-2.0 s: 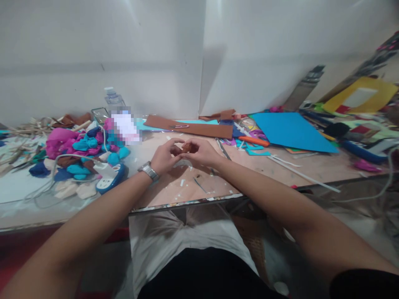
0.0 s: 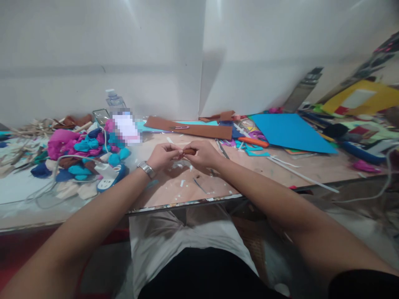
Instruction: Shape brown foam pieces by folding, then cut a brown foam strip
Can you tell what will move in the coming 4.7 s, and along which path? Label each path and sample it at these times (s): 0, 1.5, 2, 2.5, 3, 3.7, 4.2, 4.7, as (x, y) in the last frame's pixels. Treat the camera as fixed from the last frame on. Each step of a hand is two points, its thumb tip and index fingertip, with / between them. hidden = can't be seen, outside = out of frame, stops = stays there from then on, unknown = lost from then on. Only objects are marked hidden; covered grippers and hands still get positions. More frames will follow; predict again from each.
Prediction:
small folded brown foam piece: (189, 152) (189, 157) (189, 157) (190, 160) (189, 158) (188, 150) stops
left hand: (183, 152)/(180, 152) (186, 157)/(183, 160) (185, 157)/(183, 160) (185, 160)/(186, 163) (184, 158)/(183, 162) (184, 150)/(180, 158) (183, 149)/(180, 159) (186, 153)/(183, 161)
right hand: (184, 155)/(182, 154) (185, 159)/(188, 161) (185, 159)/(191, 163) (186, 163)/(191, 166) (184, 162)/(187, 163) (182, 156)/(182, 150) (184, 155)/(183, 145) (185, 154)/(184, 143)

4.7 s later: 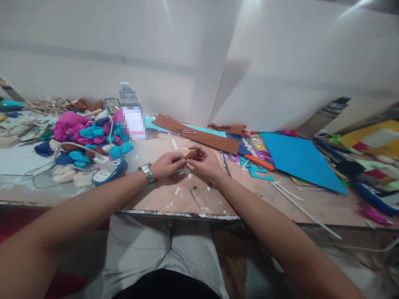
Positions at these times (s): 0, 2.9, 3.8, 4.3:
long brown foam sheet: (196, 136) (196, 136) (188, 131) hidden
left hand: (188, 161)/(183, 167) (188, 167)/(189, 167) (186, 163)/(187, 165) (179, 143)/(182, 144)
right hand: (187, 161)/(189, 150) (127, 136)/(125, 135) (192, 132)/(191, 132) unknown

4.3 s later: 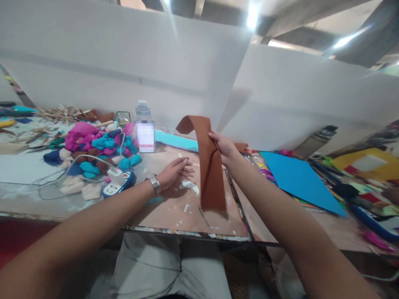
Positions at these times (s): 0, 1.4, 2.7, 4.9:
long brown foam sheet: hidden (191, 187) (190, 195) (190, 197)
left hand: (190, 159)/(192, 160) (190, 167)/(190, 163) (196, 172)/(196, 167) unknown

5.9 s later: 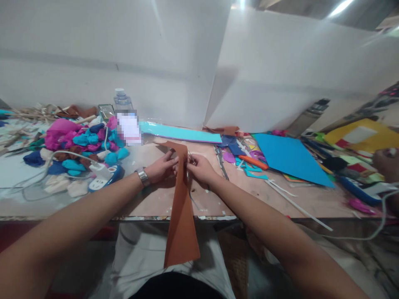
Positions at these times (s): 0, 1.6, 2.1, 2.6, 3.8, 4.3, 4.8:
long brown foam sheet: (181, 187) (183, 174) (184, 170) (181, 166) (180, 162) (179, 159) (177, 160)
pink thread snips: (193, 160) (209, 150) (210, 148) (204, 152) (205, 152) (204, 152) (208, 145)
right hand: (186, 165)/(189, 166) (201, 153)/(204, 155) (198, 149)/(202, 142) (193, 158)/(197, 145) (194, 154)/(196, 148) (194, 156)/(194, 149) (205, 137)/(201, 143)

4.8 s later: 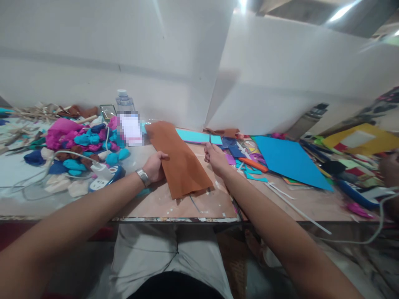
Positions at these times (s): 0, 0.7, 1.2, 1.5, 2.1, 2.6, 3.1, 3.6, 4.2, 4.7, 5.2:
long brown foam sheet: (178, 161) (180, 159) (180, 160) (179, 160) (178, 158) (177, 157) (175, 157) (174, 156) (176, 155) stops
pink thread snips: (209, 147) (208, 170) (197, 204) (194, 207) (203, 200) (203, 199) (204, 199) (205, 196) (205, 191) stops
right hand: (207, 139)/(202, 145) (209, 164)/(203, 171) (203, 203)/(193, 214) (197, 212)/(191, 218) (209, 193)/(199, 205) (204, 190)/(199, 200) (201, 192)/(201, 200) (200, 190)/(202, 198) (201, 187)/(201, 195) (197, 189)/(197, 196) (198, 188)/(195, 196)

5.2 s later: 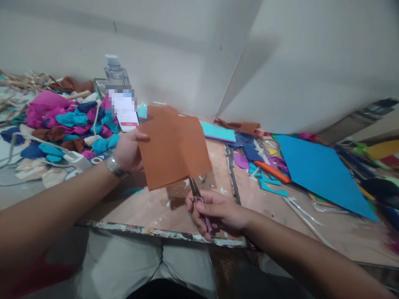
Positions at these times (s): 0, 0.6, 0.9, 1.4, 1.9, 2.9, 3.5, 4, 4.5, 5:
long brown foam sheet: (171, 148) (172, 148) (172, 151) (173, 154) stops
left hand: (152, 137)/(166, 127) (155, 140)/(169, 130) (158, 142)/(171, 133) (162, 146)/(176, 141) stops
right hand: (195, 203)/(190, 209) (198, 208)/(195, 214) (198, 205)/(198, 212) (198, 205)/(198, 213) (197, 203)/(198, 213) (196, 203)/(197, 213) (195, 203)/(196, 213) (196, 204)/(196, 214) (199, 201)/(192, 213) (198, 197)/(195, 215)

